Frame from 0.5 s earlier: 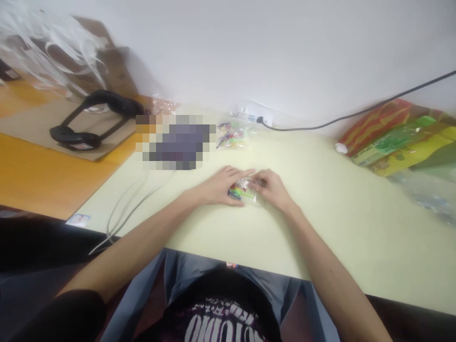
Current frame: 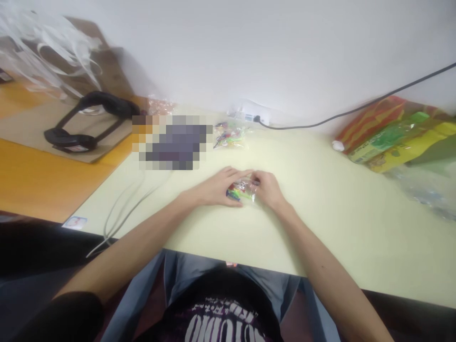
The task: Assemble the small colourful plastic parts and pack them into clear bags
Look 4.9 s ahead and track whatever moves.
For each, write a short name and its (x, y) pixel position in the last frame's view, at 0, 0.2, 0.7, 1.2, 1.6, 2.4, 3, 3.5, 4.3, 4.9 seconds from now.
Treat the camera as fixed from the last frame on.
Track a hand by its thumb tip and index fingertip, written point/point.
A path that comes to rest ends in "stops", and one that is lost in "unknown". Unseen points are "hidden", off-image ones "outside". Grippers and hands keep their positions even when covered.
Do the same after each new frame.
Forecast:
clear plastic bag: (243, 190) (245, 191) (234, 203) (233, 193) (233, 191) stops
bunch of colourful plastic parts: (239, 192) (240, 193) (230, 209) (232, 198) (231, 194) stops
left hand: (242, 206)/(254, 171) (244, 208)/(255, 171) (246, 189)/(250, 187) (241, 175)/(238, 179) (237, 167)/(234, 172) (237, 167)/(234, 172) (236, 167)/(234, 172) (236, 167)/(234, 171) (233, 164)/(231, 167) (233, 164)/(230, 168)
right hand: (250, 185)/(253, 186) (249, 184)/(255, 186) (252, 188)/(251, 176) (271, 166)/(264, 168) (256, 177)/(255, 171) (254, 176)/(252, 177) (254, 175)/(252, 178) (254, 175)/(254, 179) (257, 175)/(257, 162) (254, 175)/(257, 181)

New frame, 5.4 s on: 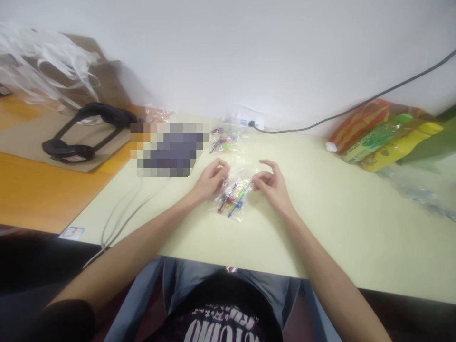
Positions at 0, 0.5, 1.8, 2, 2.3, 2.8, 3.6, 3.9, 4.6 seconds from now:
clear plastic bag: (234, 195) (246, 189) (245, 190) (245, 190) (245, 190) stops
bunch of colourful plastic parts: (232, 200) (246, 197) (245, 195) stops
left hand: (231, 168)/(226, 172) (248, 165)/(241, 168) (238, 165)/(240, 162) (237, 165)/(240, 165) (235, 165)/(238, 167) (236, 157)/(232, 158) (238, 164)/(238, 160) (239, 161)/(239, 159) (241, 167)/(238, 161)
right hand: (253, 178)/(258, 165) (262, 174)/(263, 169) (265, 173)/(261, 172) (265, 173)/(261, 172) (266, 173)/(261, 172) (265, 175)/(259, 177) (269, 175)/(265, 178) (268, 176)/(263, 179) (268, 169)/(267, 170)

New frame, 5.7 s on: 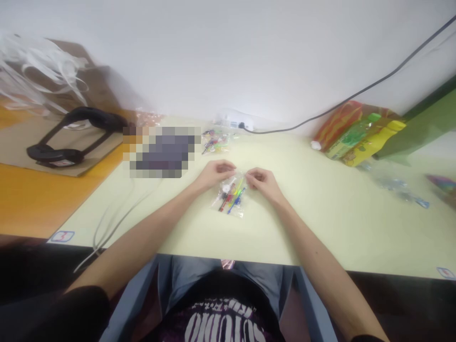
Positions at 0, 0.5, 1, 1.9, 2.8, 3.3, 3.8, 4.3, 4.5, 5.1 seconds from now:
clear plastic bag: (231, 194) (230, 195) (230, 196) (231, 198) (231, 193) (231, 191) (233, 192) (225, 198) stops
left hand: (238, 175)/(236, 170) (238, 174)/(238, 170) (239, 178)/(237, 175) (238, 180)/(238, 179) (235, 174)/(234, 173) (233, 168)/(231, 168) (233, 168)/(234, 160) (237, 181)/(236, 179) stops
right hand: (245, 176)/(246, 179) (245, 176)/(245, 180) (242, 177)/(243, 181) (243, 178)/(241, 183) (248, 178)/(243, 183) (248, 176)/(243, 181) (250, 177)/(245, 183) (241, 182)/(237, 187) stops

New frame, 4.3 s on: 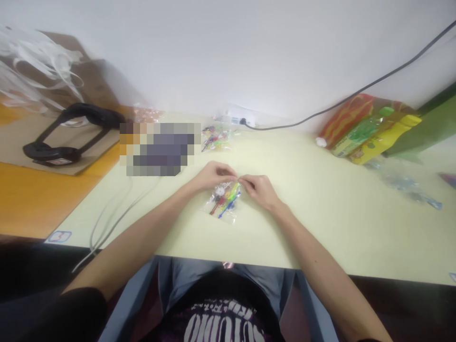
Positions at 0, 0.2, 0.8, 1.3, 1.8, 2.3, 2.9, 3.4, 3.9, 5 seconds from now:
clear plastic bag: (224, 199) (224, 199) (223, 200) (225, 201) (224, 201) (224, 201) (226, 196) (228, 194) (242, 171) (222, 155)
bunch of colourful plastic parts: (224, 200) (224, 201) (223, 202) (225, 202) (224, 202) (224, 202) (226, 198) (228, 196) (240, 173) (218, 158)
left hand: (237, 181)/(237, 179) (237, 181)/(236, 179) (238, 184)/(236, 182) (238, 183)/(236, 182) (237, 183)/(236, 182) (237, 183)/(236, 181) (233, 175)/(233, 173) (231, 173)/(235, 172) (226, 162)/(229, 158) (221, 166)/(218, 147)
right hand: (241, 181)/(237, 187) (241, 182)/(237, 186) (239, 183)/(236, 186) (240, 183)/(237, 187) (241, 183)/(238, 187) (241, 182)/(238, 187) (246, 179)/(243, 186) (248, 179)/(246, 186) (260, 168)/(259, 175) (247, 165)/(248, 168)

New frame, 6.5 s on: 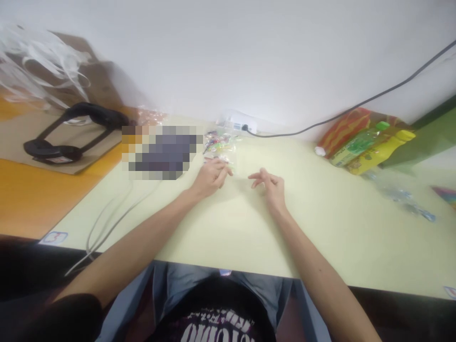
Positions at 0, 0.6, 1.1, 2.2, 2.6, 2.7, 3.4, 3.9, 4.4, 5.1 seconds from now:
clear plastic bag: (226, 161) (226, 161) (226, 161) (226, 161) (226, 161) (226, 161) (236, 178) (241, 178) (240, 178) (244, 190)
bunch of colourful plastic parts: hidden hidden hidden hidden hidden hidden (229, 180) (233, 180) (233, 179) (243, 193)
left hand: (228, 170)/(224, 186) (231, 171)/(229, 180) (219, 175)/(236, 159) (220, 173)/(233, 170) (221, 171)/(232, 170) (223, 169)/(232, 167) (233, 190)/(236, 167) (231, 187)/(237, 169) (231, 187)/(237, 169) (232, 189)/(246, 181)
right hand: (262, 171)/(253, 180) (273, 172)/(263, 178) (268, 169)/(259, 180) (267, 170)/(258, 181) (267, 170)/(258, 181) (267, 170)/(258, 181) (246, 183)/(248, 176) (262, 183)/(260, 174) (264, 183)/(263, 174) (274, 175)/(273, 173)

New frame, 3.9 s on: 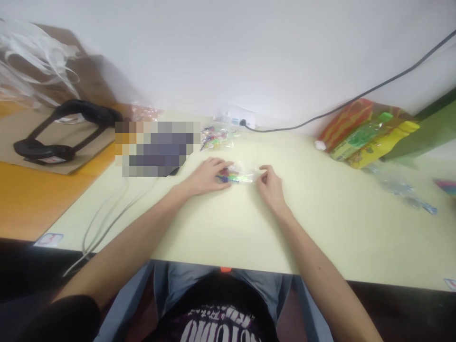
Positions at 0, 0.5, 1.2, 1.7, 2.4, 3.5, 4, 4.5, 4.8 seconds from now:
clear plastic bag: (239, 175) (238, 175) (242, 187) (235, 162) (262, 164) (246, 152) (240, 155) (243, 155) (235, 152)
bunch of colourful plastic parts: (231, 177) (231, 176) (241, 190) (250, 199) stops
left hand: (229, 185)/(235, 165) (229, 185)/(235, 165) (229, 187)/(244, 178) (212, 146)/(220, 137) (255, 171)/(259, 150) (228, 141)/(229, 150) (223, 140)/(222, 146) (224, 142)/(223, 149) (214, 137)/(215, 144)
right hand: (261, 179)/(258, 171) (263, 179)/(262, 170) (273, 171)/(272, 169) (265, 169)/(259, 174) (277, 169)/(280, 160) (256, 168)/(255, 171) (255, 168)/(253, 172) (260, 164)/(257, 172) (262, 163)/(258, 168)

